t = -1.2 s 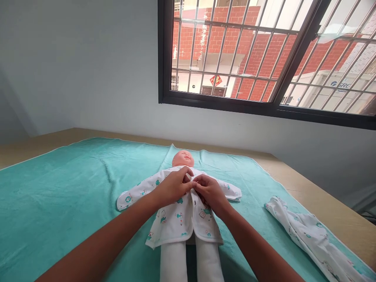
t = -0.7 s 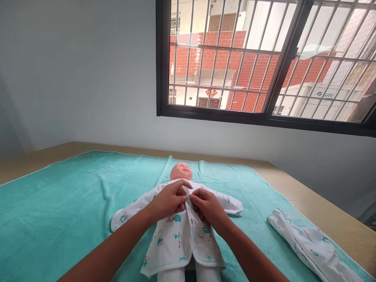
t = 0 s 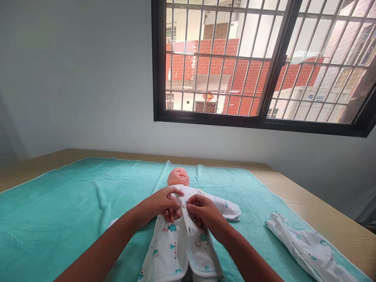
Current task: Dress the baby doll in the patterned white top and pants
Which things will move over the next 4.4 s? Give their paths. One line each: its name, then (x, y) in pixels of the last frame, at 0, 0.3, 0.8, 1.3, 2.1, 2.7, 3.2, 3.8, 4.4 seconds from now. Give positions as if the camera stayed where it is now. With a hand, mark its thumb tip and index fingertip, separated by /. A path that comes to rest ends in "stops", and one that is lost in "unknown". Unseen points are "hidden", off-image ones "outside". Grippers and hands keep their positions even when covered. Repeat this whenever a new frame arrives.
patterned white baby top: (181, 225) (182, 223) (181, 223) (181, 226) (179, 220) stops
left hand: (181, 205)/(186, 194) (178, 193)/(179, 197) (171, 198)/(188, 191) (171, 202)/(180, 198) (187, 230)/(186, 235) (189, 230)/(188, 234) (191, 232)/(188, 237) (185, 235)/(190, 226) (183, 234)/(186, 225)
right hand: (187, 206)/(189, 207) (188, 206)/(189, 207) (183, 208)/(189, 209) (188, 205)/(193, 213) (189, 232)/(192, 245) (187, 230)/(192, 244) (188, 234)/(191, 238) (188, 243)/(193, 235) (189, 234)/(193, 231)

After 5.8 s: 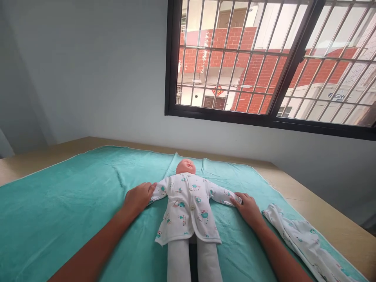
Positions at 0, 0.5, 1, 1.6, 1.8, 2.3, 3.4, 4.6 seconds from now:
patterned white baby top: (187, 204) (188, 204) (188, 196) (188, 194) (188, 193) (188, 192) (184, 197) (191, 201)
patterned white baby pants: (301, 240) (301, 240) (301, 240) (301, 240) (301, 240) (301, 240) outside hidden
left hand: (155, 184)/(150, 193) (166, 189)/(167, 188) (184, 210)/(197, 204) (190, 213)/(194, 202) (186, 211)/(195, 200) (189, 209)/(199, 204) (179, 205)/(177, 206) unknown
right hand: (233, 198)/(233, 194) (220, 197)/(219, 198) (194, 215)/(192, 218) (198, 210)/(199, 216) (197, 211)/(199, 218) (198, 205)/(197, 213) (327, 248)/(315, 234) unknown

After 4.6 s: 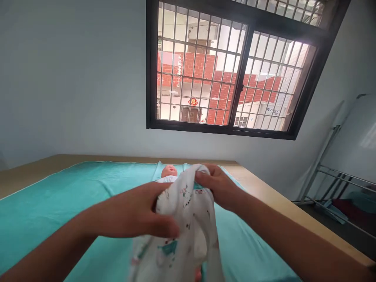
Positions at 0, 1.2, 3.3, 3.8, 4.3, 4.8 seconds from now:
patterned white baby pants: (179, 227) (188, 222) (191, 248) (199, 250) (190, 231) (184, 229)
baby doll: (168, 179) (168, 179) (168, 179) (168, 179) (180, 196) (175, 198)
left hand: (185, 215)/(183, 211) (176, 212)/(191, 218) unknown
right hand: (198, 174)/(194, 184) (202, 200)/(186, 206) (194, 269)/(185, 258) (198, 269)/(195, 259) (201, 247)/(193, 233) (199, 237)/(190, 221)

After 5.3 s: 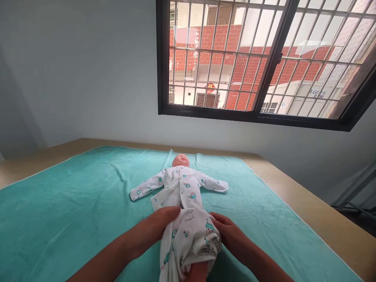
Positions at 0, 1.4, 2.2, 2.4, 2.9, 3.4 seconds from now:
patterned white baby pants: (188, 239) (182, 234) (181, 243) (183, 244) (185, 246) (181, 243)
left hand: (183, 212)/(190, 216) (180, 217)/(183, 214) (178, 229)/(180, 232) (177, 226)/(179, 222) (173, 223)/(179, 220) (175, 238)/(175, 224)
right hand: (209, 217)/(201, 223) (189, 213)/(187, 204) (182, 231)/(175, 233) (180, 224)/(173, 229) unknown

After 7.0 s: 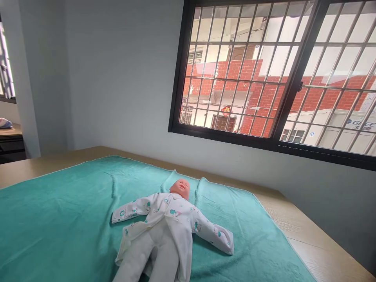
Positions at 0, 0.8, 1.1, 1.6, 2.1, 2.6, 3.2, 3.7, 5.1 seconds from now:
patterned white baby pants: hidden hidden outside outside outside outside outside (161, 275) (161, 276)

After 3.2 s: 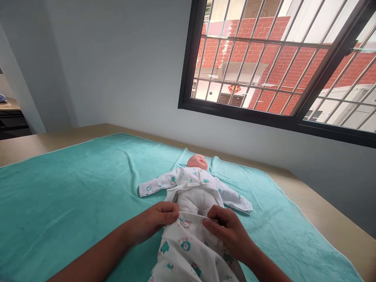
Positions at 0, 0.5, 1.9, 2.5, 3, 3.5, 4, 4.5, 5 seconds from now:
patterned white baby pants: (191, 249) (197, 241) (198, 241) (199, 238) (200, 241) (197, 240) (200, 243) (200, 240) (197, 225)
left hand: (179, 211)/(171, 221) (178, 203)/(175, 210) (183, 200)/(179, 204) (182, 199)/(182, 200) (184, 238)/(185, 223) (186, 206)/(181, 204) (182, 201)/(178, 208) (185, 207)/(178, 211) (185, 176)/(181, 181)
right hand: (203, 218)/(216, 229) (217, 219)/(231, 231) (215, 213)/(219, 225) (217, 214)/(223, 224) (228, 240)/(225, 225) (217, 220)/(221, 217) (228, 222)/(229, 218) (223, 214)/(224, 215) (218, 190)/(224, 197)

